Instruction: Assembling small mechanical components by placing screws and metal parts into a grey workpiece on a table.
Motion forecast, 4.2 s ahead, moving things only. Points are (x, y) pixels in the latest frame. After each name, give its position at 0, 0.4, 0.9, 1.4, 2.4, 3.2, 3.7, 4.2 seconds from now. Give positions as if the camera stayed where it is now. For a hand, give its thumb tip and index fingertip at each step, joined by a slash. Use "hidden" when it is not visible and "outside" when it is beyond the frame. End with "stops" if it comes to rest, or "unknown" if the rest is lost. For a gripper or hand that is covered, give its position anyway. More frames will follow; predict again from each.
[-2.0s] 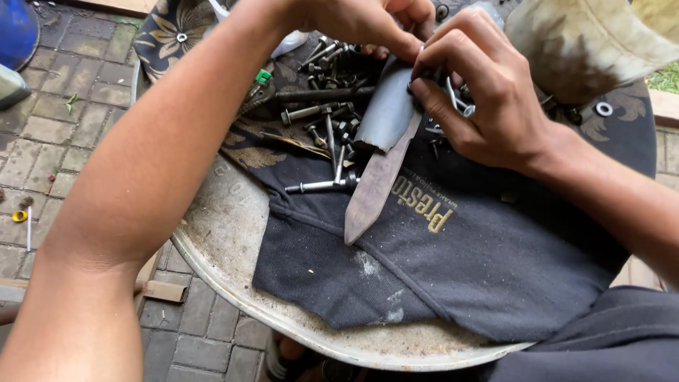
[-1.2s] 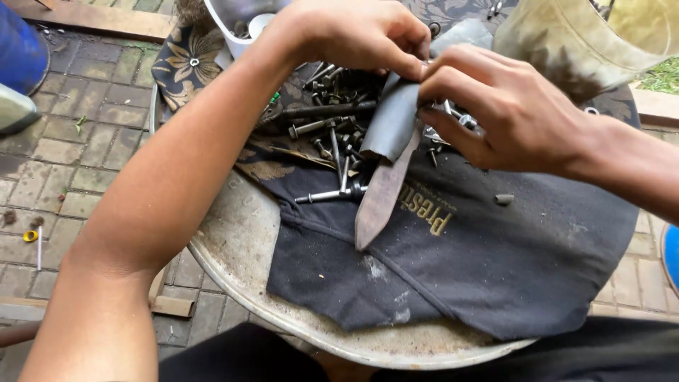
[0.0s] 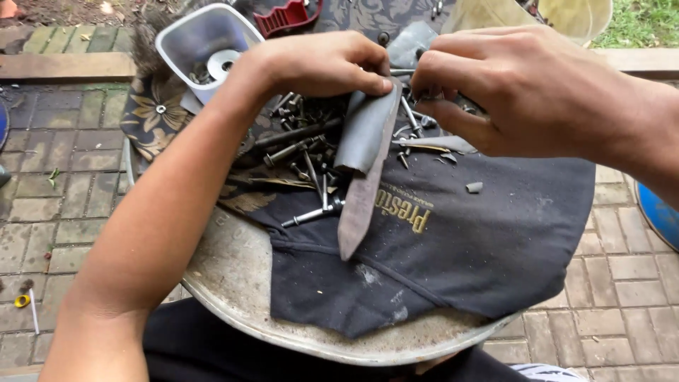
small dark sandpaper piece: (414, 95) (360, 91) (371, 148) (366, 155) (366, 153) (363, 151) (366, 143) (364, 145)
left hand: (388, 88)/(375, 93) (375, 92)/(390, 92) (388, 91)/(374, 92) stops
right hand: (420, 105)/(427, 87) (365, 95)/(365, 87) (365, 153)/(371, 145) (361, 156)/(371, 159) (365, 153)/(367, 150) (359, 154)/(361, 148) (361, 150)/(367, 136) (360, 152)/(364, 141)

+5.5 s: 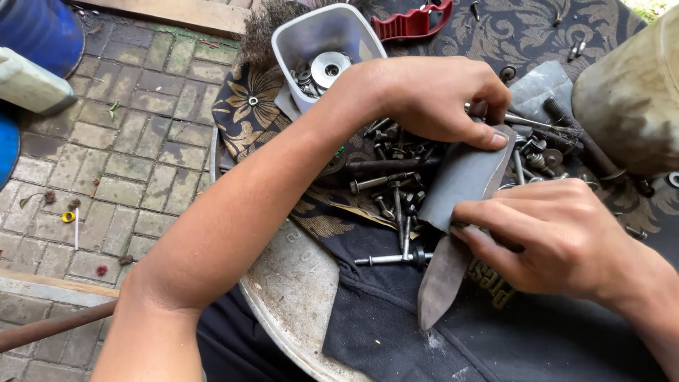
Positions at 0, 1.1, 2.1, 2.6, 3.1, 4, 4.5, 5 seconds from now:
small dark sandpaper piece: (458, 224) (468, 210) (474, 208) (466, 217) (479, 189) (459, 218) (481, 189) (491, 178)
right hand: (461, 229)/(456, 217) (465, 217)/(466, 203) (471, 212)/(472, 203) (466, 224)/(463, 212) (476, 192)/(480, 185) (463, 224)/(459, 216) (483, 192)/(479, 190) (495, 178)/(488, 173)

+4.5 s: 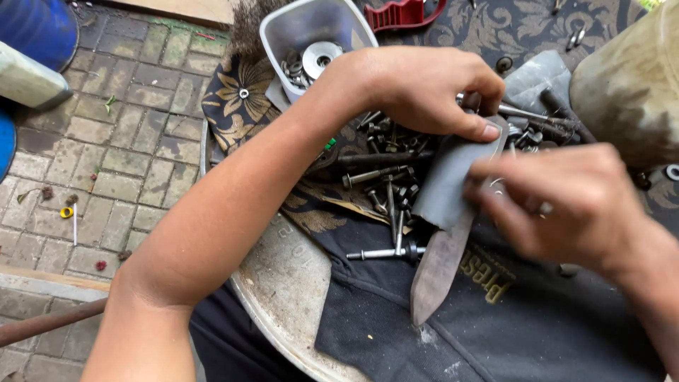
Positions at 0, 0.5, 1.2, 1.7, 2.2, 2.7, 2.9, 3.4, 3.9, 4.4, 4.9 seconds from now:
knife blade with grey pipe handle: (448, 212) (450, 215) (444, 214) (442, 213) (443, 215) (441, 215) (438, 216) (441, 216) (441, 216) (437, 215) (433, 219)
small dark sandpaper piece: (473, 183) (483, 171) (492, 172) (511, 146) (487, 149) (476, 166) (469, 184) (482, 178) (494, 152) (466, 193) (456, 214)
left hand: (496, 140)/(480, 123) (496, 140)/(480, 125) (495, 138)/(478, 125) (489, 132)/(480, 126) (499, 133)/(475, 129) (480, 132)/(477, 123) (491, 138)/(476, 123) (490, 138)/(477, 123) (482, 133)/(476, 126) (491, 139)/(478, 124) (490, 138)/(478, 125)
right hand: (476, 186)/(471, 183) (487, 171)/(481, 166) (489, 169)/(486, 165) (497, 153)/(508, 138) (474, 158)/(480, 140) (466, 174)/(472, 162) (468, 187)/(468, 182) (478, 177)/(484, 173) (485, 160)/(486, 140) (474, 195)/(461, 189) (466, 212)/(453, 207)

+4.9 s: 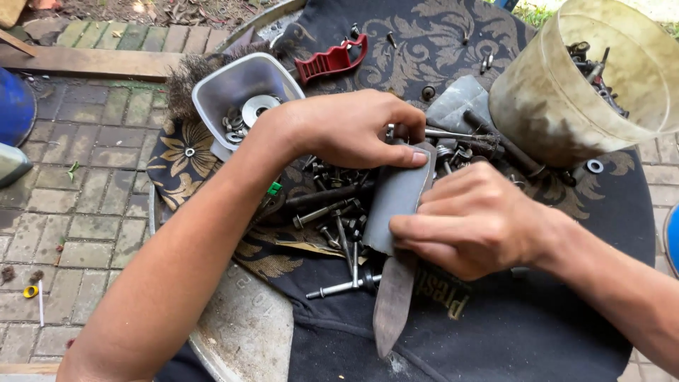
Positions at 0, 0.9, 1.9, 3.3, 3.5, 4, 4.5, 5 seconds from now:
small dark sandpaper piece: (398, 240) (402, 229) (422, 194) (423, 177) (408, 204) (398, 229) (415, 200) (419, 181)
right hand: (405, 237)/(395, 233) (412, 225)/(401, 222) (427, 188)/(416, 194) (421, 182)/(414, 166) (415, 208)/(405, 200) (408, 227)/(395, 219) (420, 200)/(409, 195) (419, 184)/(416, 170)

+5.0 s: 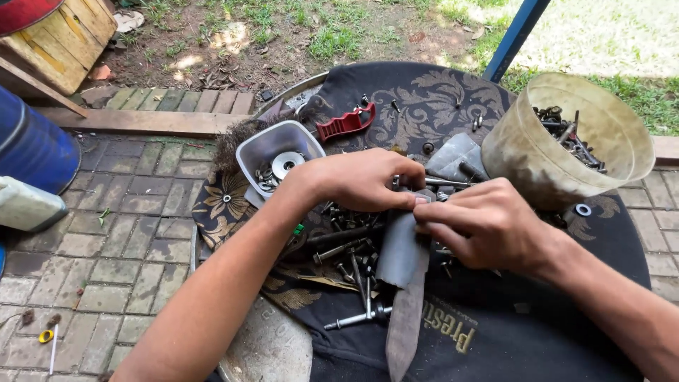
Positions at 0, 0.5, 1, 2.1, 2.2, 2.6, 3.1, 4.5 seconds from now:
small dark sandpaper piece: (420, 223) (417, 235) (402, 272) (409, 269) (415, 252) (419, 251) (414, 257) (420, 230)
right hand: (420, 225)/(416, 213) (424, 236)/(404, 229) (408, 268)/(389, 266) (410, 267)/(405, 260) (418, 253)/(411, 242) (422, 251)/(415, 241) (415, 259)/(410, 248) (419, 231)/(417, 222)

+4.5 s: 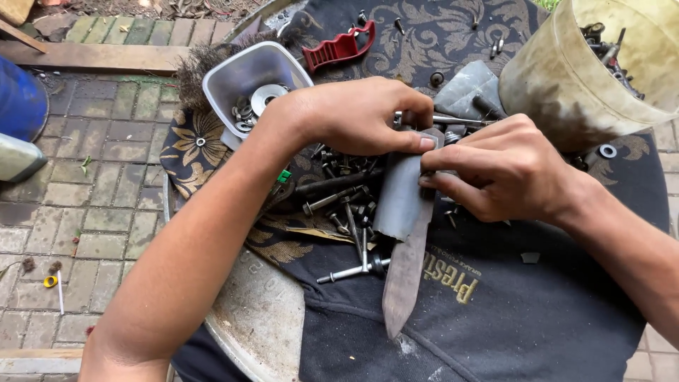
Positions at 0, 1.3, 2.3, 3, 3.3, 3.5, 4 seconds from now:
small dark sandpaper piece: (426, 175) (433, 164) (431, 160) (430, 160) (433, 151) stops
right hand: (425, 175)/(423, 165) (425, 175)/(433, 166) (428, 164)/(426, 158) (425, 171)/(423, 155) (429, 162)/(428, 148) (428, 167)/(421, 149) (426, 166)/(429, 149)

